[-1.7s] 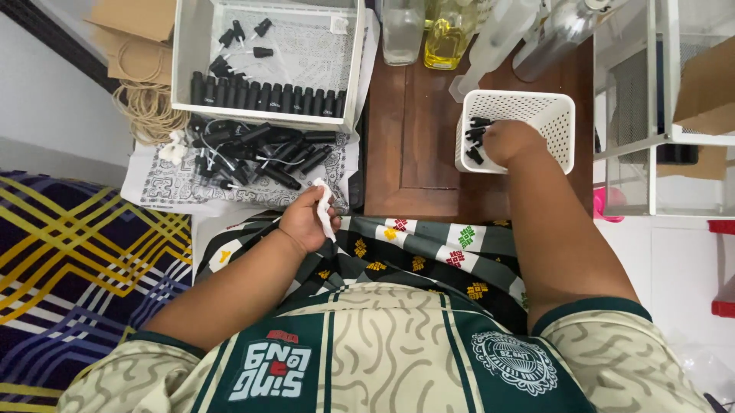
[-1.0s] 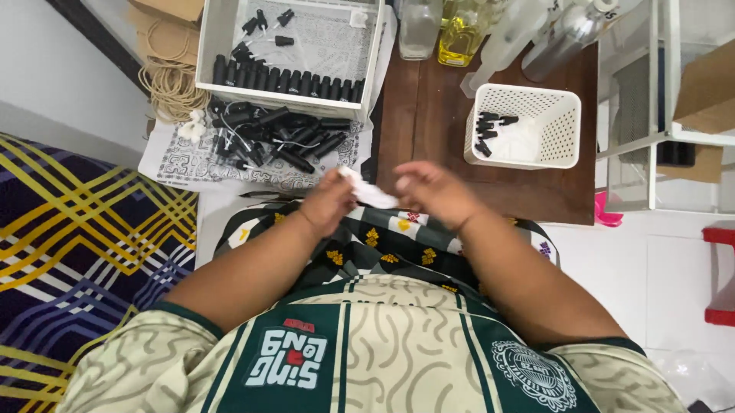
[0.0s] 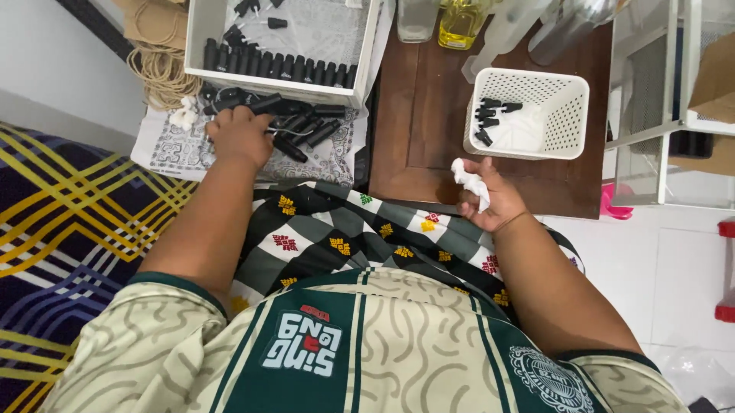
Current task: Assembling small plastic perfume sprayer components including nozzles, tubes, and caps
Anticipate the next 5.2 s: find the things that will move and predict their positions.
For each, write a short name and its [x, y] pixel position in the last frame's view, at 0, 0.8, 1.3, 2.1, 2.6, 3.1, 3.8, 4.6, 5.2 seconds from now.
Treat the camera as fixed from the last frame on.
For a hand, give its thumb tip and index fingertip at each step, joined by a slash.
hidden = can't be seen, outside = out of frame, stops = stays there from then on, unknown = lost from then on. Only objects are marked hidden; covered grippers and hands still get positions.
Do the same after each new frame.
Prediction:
crumpled white tissue: [471, 184] [474, 186] [471, 178] [420, 216] [493, 174] [428, 260] [427, 260] [411, 233] [400, 215]
black sprayer head: hidden hidden hidden hidden hidden [402, 195] [401, 193] [380, 209] [363, 215]
thin translucent dip tube: hidden hidden hidden [450, 176] [437, 204] [378, 169] [378, 163] [386, 153] [381, 164]
small clear plastic cap: hidden hidden hidden hidden hidden [408, 201] [406, 201] [403, 214] [381, 210]
left hand: [271, 134]/[269, 120] [273, 120]/[268, 119] [351, 139]/[364, 150] [421, 205]/[416, 227] [411, 219]/[417, 227] [390, 181]/[388, 170] [395, 190]/[400, 176] [399, 214]/[395, 203] [379, 213]/[380, 202]
right hand: [485, 158]/[466, 163] [471, 176]/[466, 165] [483, 162]/[487, 152] [422, 196]/[419, 194] [526, 160]/[518, 159] [403, 212]/[399, 218] [395, 207]/[412, 221] [399, 223]/[392, 189] [404, 220]/[405, 202]

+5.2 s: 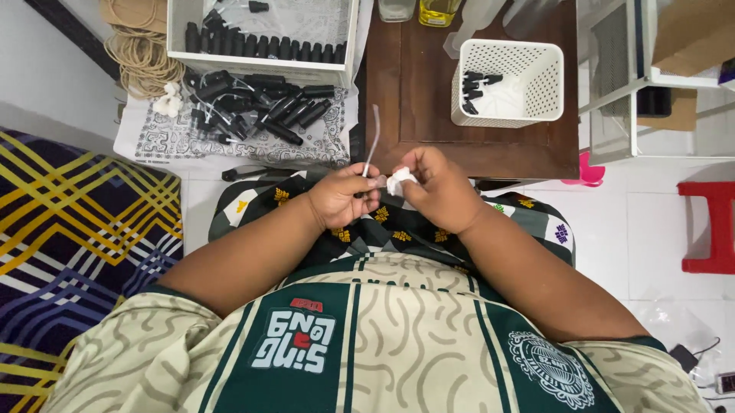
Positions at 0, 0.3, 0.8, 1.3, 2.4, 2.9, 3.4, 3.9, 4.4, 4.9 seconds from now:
crumpled white tissue: [401, 180] [391, 176] [388, 172] [380, 159] [387, 162] [387, 156] [390, 157] stops
black sprayer head: [362, 187] hidden hidden hidden hidden hidden [358, 160] hidden hidden hidden
small clear plastic cap: [379, 181] [378, 178] [379, 174] [374, 161] [373, 162] hidden hidden hidden hidden hidden
left hand: [378, 184]/[377, 173] [378, 181]/[380, 170] [382, 180]/[380, 166] [378, 161]/[376, 152] [378, 162]/[381, 155] [372, 152]/[375, 157] [377, 163]/[380, 145] [376, 159]/[377, 155] [372, 152]/[379, 152] [377, 159]/[382, 154]
right hand: [405, 184]/[404, 167] [384, 181]/[382, 173] [393, 176]/[395, 168] [387, 164]/[381, 155] [391, 168]/[393, 160] [381, 161]/[382, 154] [386, 160]/[385, 154] [387, 166]/[390, 160] [393, 161]/[395, 160] [392, 160]/[393, 157]

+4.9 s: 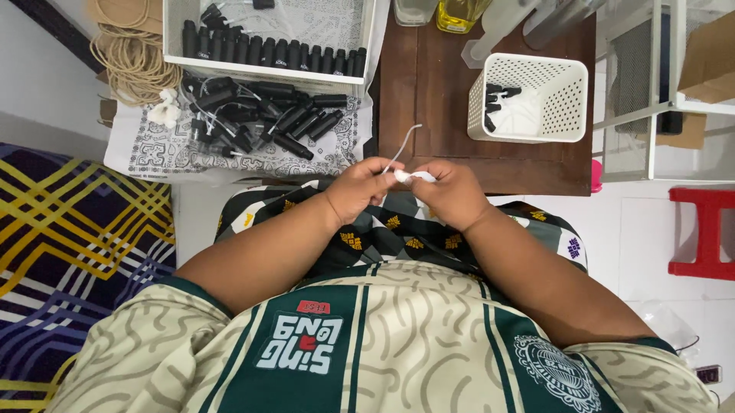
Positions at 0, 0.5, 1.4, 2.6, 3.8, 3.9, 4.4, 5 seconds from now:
crumpled white tissue: [413, 176] [425, 172] [539, 121] [444, 188] [482, 211] [478, 212] [467, 231] [485, 202]
black sprayer head: hidden hidden [378, 186] hidden [459, 199] [456, 200] [458, 223] [482, 191]
thin translucent dip tube: [403, 146] [374, 124] [400, 142] [429, 200] [455, 142] [450, 148] [463, 175] [495, 159]
left hand: [395, 176]/[400, 170] [382, 159]/[384, 153] [386, 171]/[397, 170] [418, 213]/[420, 225] [461, 178]/[451, 180] [458, 182]/[448, 184] [463, 210]/[444, 206] [396, 171]/[403, 179]
right hand: [411, 178]/[411, 174] [424, 174]/[423, 170] [538, 115]/[541, 121] [442, 185]/[441, 179] [449, 217]/[462, 176] [446, 219]/[455, 183] [429, 249]/[439, 206] [453, 200]/[465, 183]

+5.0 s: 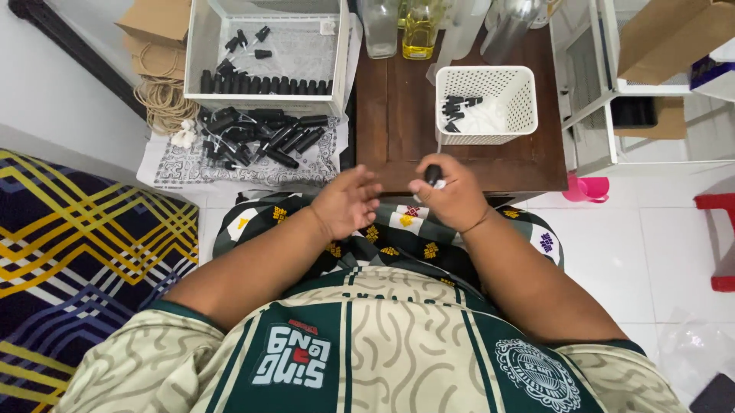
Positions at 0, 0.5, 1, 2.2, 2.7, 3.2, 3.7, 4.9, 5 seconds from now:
crumpled white tissue: [438, 185] [452, 170] [439, 167] [388, 181] [373, 188] [398, 190] [381, 186] [423, 167] [403, 173]
black sprayer head: [433, 174] [445, 158] [432, 155] [376, 173] [355, 177] [358, 199] [359, 192] [369, 174] [370, 176]
thin translucent dip tube: [440, 145] hidden hidden [386, 134] [361, 140] [391, 173] [386, 153] hidden hidden
left hand: [362, 166]/[372, 175] [301, 162]/[326, 165] [301, 161]/[328, 161] [333, 165]/[360, 168] [358, 178]/[369, 171] [374, 188]/[374, 197] [370, 180]/[376, 188] [367, 179]/[370, 168] [369, 186]/[371, 174]
right hand: [408, 184]/[418, 170] [421, 167]/[433, 151] [413, 163]/[423, 149] [358, 194]/[364, 166] [351, 205]/[352, 154] [384, 172]/[386, 170] [366, 171]/[364, 167] [419, 150]/[414, 147] [380, 181]/[383, 175]

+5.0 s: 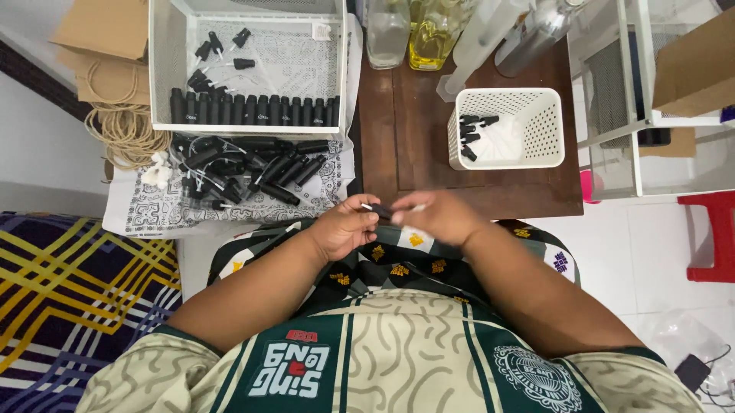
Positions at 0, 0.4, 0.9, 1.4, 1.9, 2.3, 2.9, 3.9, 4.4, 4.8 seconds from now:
crumpled white tissue: [418, 208] [455, 169] [459, 184] [464, 197] [467, 210] [483, 213] [481, 211] [526, 229] [520, 296] [495, 296]
black sprayer head: [380, 211] [429, 164] [477, 124] [474, 122] [474, 122] [474, 122] [474, 122] hidden hidden hidden
slim black perfume bottle: hidden hidden hidden hidden hidden hidden hidden [445, 247] [465, 273] [459, 261]
left hand: [377, 218]/[378, 202] [365, 204]/[376, 194] [338, 184]/[362, 182] [328, 184]/[352, 179] [333, 187]/[344, 198] [283, 175]/[272, 166] [274, 175]/[261, 161] [422, 279]/[425, 242] [453, 290]/[463, 263] [457, 291]/[448, 250]
right hand: [394, 218]/[394, 208] [435, 174]/[431, 159] [481, 129]/[484, 122] [487, 114]/[499, 116] [461, 189]/[472, 196] [477, 201]/[483, 193] [477, 202]/[479, 192] [518, 239]/[527, 220] [509, 295]/[513, 284] [504, 299]/[491, 289]

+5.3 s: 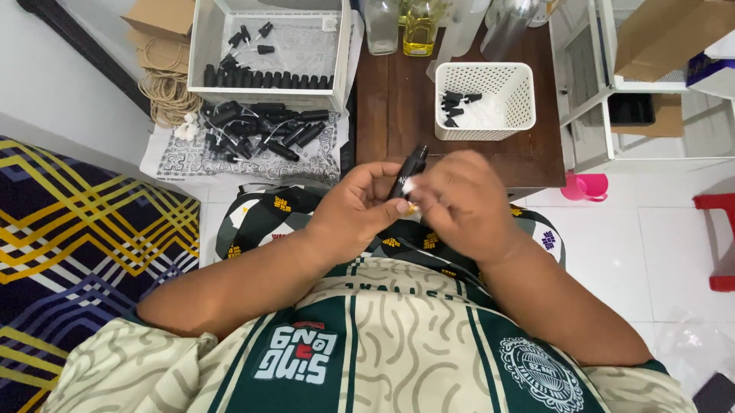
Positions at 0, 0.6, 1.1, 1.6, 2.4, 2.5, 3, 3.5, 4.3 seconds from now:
crumpled white tissue: [410, 187] [423, 185] [426, 184] [405, 202] [407, 195] [425, 182] [413, 189] [419, 187] [405, 190]
slim black perfume bottle: [408, 174] [403, 184] [406, 185] [399, 182] [400, 189] [403, 192] [402, 190] [403, 192] [400, 182]
left hand: [409, 203]/[403, 170] [392, 197]/[402, 167] [396, 196]/[406, 178] [387, 189]/[400, 175] [388, 193]/[400, 169] [389, 197]/[402, 171] [395, 202]/[397, 168] [395, 204]/[398, 171] [392, 193]/[402, 176]
right hand: [414, 191]/[413, 184] [420, 186]/[416, 182] [420, 184]/[422, 177] [403, 206]/[402, 201] [412, 193]/[408, 189] [418, 179]/[422, 170] [410, 192]/[410, 182] [414, 187]/[414, 179] [410, 190]/[413, 187]

